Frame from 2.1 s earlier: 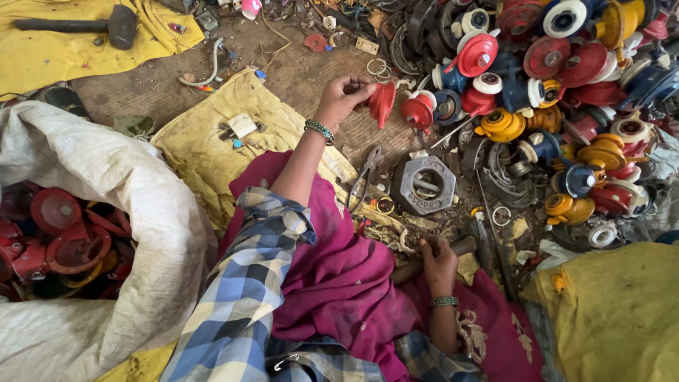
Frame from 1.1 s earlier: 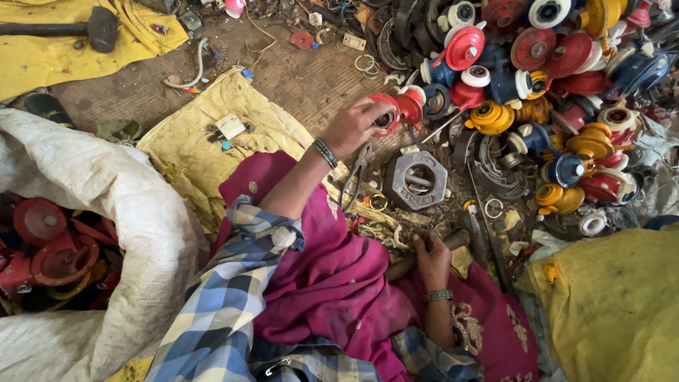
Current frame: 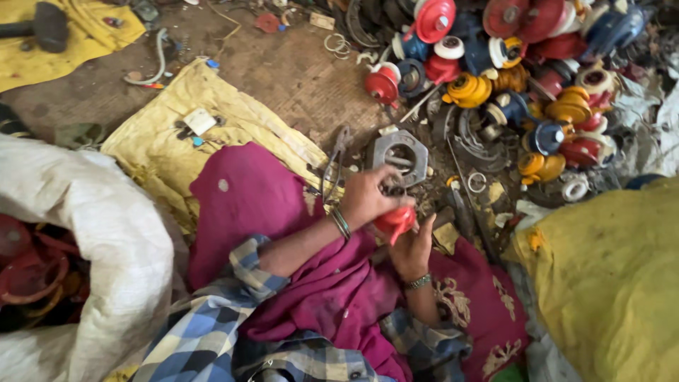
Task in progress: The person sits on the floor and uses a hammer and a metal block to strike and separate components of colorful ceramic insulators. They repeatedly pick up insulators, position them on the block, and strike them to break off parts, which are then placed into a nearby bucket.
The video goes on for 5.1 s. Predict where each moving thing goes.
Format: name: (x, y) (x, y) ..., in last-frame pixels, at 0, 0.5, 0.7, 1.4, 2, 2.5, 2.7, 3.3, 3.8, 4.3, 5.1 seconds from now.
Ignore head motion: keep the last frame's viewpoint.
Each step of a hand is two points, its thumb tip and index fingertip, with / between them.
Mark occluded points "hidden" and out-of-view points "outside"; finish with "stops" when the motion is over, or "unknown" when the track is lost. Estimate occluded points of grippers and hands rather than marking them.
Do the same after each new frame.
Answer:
red regulator with dark neck and spout: (395, 215) (411, 216) (447, 192) (419, 192) (423, 195) (422, 192) (424, 188) (352, 122) (344, 98) (338, 103) (338, 103)
left hand: (411, 202)/(398, 178) (371, 142)/(376, 146) (374, 141)/(378, 141) (379, 139)/(379, 138) (397, 157)/(392, 155) (414, 180)/(413, 164) (416, 191)/(418, 162) (341, 109)/(339, 113) (346, 103)/(337, 86) (359, 122)/(365, 129) (381, 116)/(393, 135)
right hand: (434, 214)/(398, 199) (447, 209)/(415, 190) (444, 195)/(469, 175) (403, 184)/(423, 170) (460, 191)/(426, 171) (461, 192)/(429, 170) (464, 194)/(427, 171) (431, 186)/(415, 172) (418, 193)/(411, 178) (414, 196)/(411, 187) (518, 125)/(575, 118)

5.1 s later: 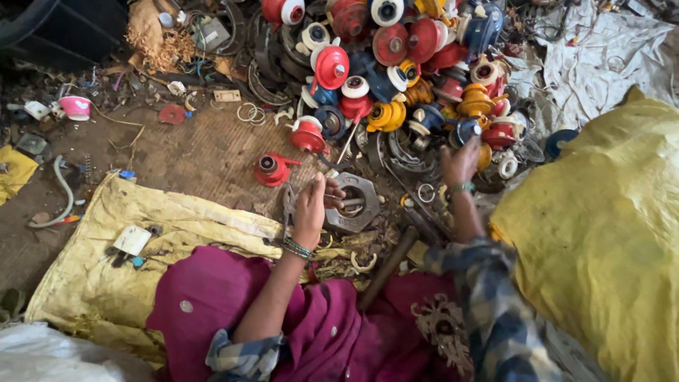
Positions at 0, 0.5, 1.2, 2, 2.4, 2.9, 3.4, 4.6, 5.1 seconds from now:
blue regulator with cream cap: (465, 133) (469, 129) (399, 214) (330, 204) (320, 204) (323, 200) (329, 201) stops
steel hammer with wooden handle: (393, 260) (393, 260) (393, 260) (393, 260) (393, 260) (396, 262) (416, 260) (397, 242) (415, 238)
left hand: (316, 176)/(334, 187) (326, 173)/(341, 185) (376, 241)/(371, 195) (337, 214)/(312, 195) (316, 202)/(313, 194) (330, 220)/(307, 185) (341, 221)/(316, 184) (328, 225)/(311, 194) (326, 222)/(312, 191)
right hand: (439, 137)/(483, 117) (446, 127)/(485, 107) (420, 217)/(401, 208) (381, 266)/(377, 254) (411, 251)/(406, 249) (404, 245)/(397, 242) (416, 249)/(413, 248) (384, 263)/(393, 249) (403, 260)/(410, 252)

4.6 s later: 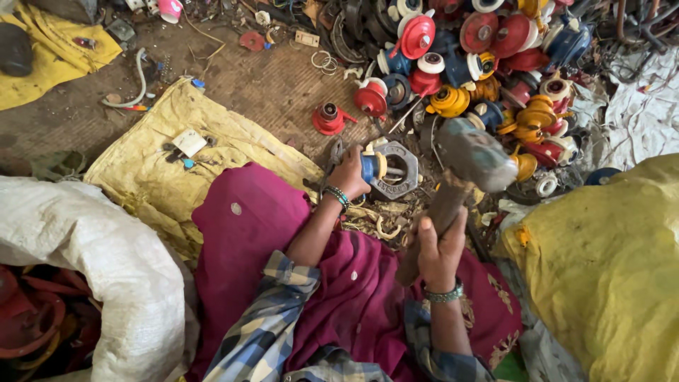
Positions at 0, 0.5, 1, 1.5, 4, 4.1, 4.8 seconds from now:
steel hammer with wooden handle: (450, 199) (471, 198) (428, 197) (399, 190) (625, 236) (625, 236) (636, 252)
right hand: (426, 219)/(437, 210) (447, 220)/(455, 215) (413, 215)/(419, 208) (392, 215)/(406, 204) (560, 249)/(554, 218) (554, 246)/(545, 217) (600, 261)/(563, 220)

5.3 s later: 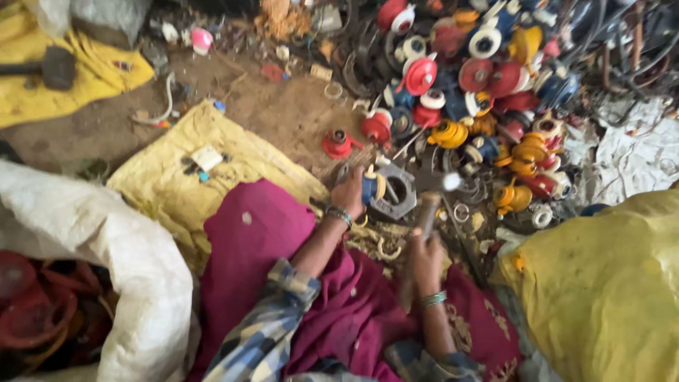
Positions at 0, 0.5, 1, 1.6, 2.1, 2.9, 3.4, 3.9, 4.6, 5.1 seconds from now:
blue regulator with cream cap: (371, 188) (372, 188) (373, 186) (366, 185) (371, 185) (372, 181) (393, 185) (395, 182) (391, 182) (393, 195)
steel hammer with wooden handle: (425, 220) (492, 221) (543, 220) (512, 219) (460, 211) (426, 248) (408, 253) stops
left hand: (360, 199)/(361, 169) (361, 200)/(362, 169) (363, 203)/(363, 171) (357, 199)/(355, 170) (365, 201)/(361, 169) (374, 198)/(363, 166) (376, 161)/(396, 168) (384, 166)/(400, 160) (387, 177)/(395, 154) (391, 188)/(401, 176)
right hand: (418, 230)/(420, 232) (447, 241)/(458, 232) (500, 247)/(509, 221) (487, 239)/(505, 227) (434, 235)/(450, 228) (420, 249)/(418, 255) (395, 206)/(433, 181) (386, 190)/(419, 171) (389, 195)/(419, 172) (424, 188)/(416, 187)

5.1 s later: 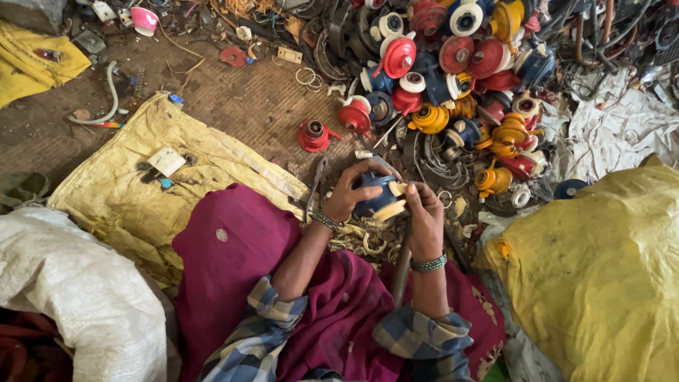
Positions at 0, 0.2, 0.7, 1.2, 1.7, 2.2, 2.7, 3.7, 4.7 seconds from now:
blue regulator with cream cap: (379, 196) (378, 199) (378, 197) (347, 164) (344, 175) (348, 178) (346, 181) (353, 179) (355, 183)
steel hammer with wooden handle: (404, 262) (404, 262) (404, 262) (410, 247) (419, 253) (419, 248) (420, 246) (413, 244) (413, 252)
left hand: (378, 191)/(387, 176) (373, 188)/(388, 179) (384, 188)/(389, 179) (351, 157)/(342, 148) (355, 170)/(341, 157) (358, 171)/(343, 160) (355, 175)/(339, 161) (351, 164)/(339, 158) (352, 164)/(349, 163)
right hand: (411, 186)/(402, 185) (409, 189)/(403, 187) (408, 186)/(404, 194) (405, 227)/(409, 219) (413, 244)/(416, 239) (416, 239)/(418, 231) (415, 239)/(417, 231) (415, 235)/(402, 238) (408, 235)/(403, 236)

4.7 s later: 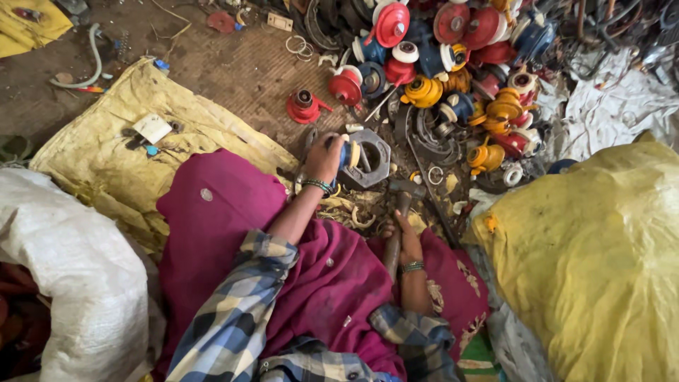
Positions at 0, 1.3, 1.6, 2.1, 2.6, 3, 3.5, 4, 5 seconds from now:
blue regulator with cream cap: (344, 154) (343, 149) (342, 150) (343, 150) (331, 144) (345, 144) (335, 137) (333, 134) (327, 144)
steel hammer with wooden handle: (398, 221) (526, 169) (363, 178) (531, 181) (410, 187) (401, 223) (401, 221) (451, 176) (464, 175)
left hand: (340, 134)/(338, 133) (331, 128)/(331, 134) (331, 127)/(333, 132) (330, 129)/(332, 136) (319, 126)/(319, 131) (348, 134)/(336, 124) (340, 129)/(324, 115) (344, 130)/(329, 115) (383, 185)/(365, 146)
right hand: (397, 208)/(392, 210) (457, 193)/(485, 173) (356, 189)/(373, 178) (442, 190)/(452, 177) (398, 200)/(404, 199) (400, 212)/(396, 214) (394, 213)/(401, 210) (465, 183)/(454, 175) (463, 209)/(449, 176)

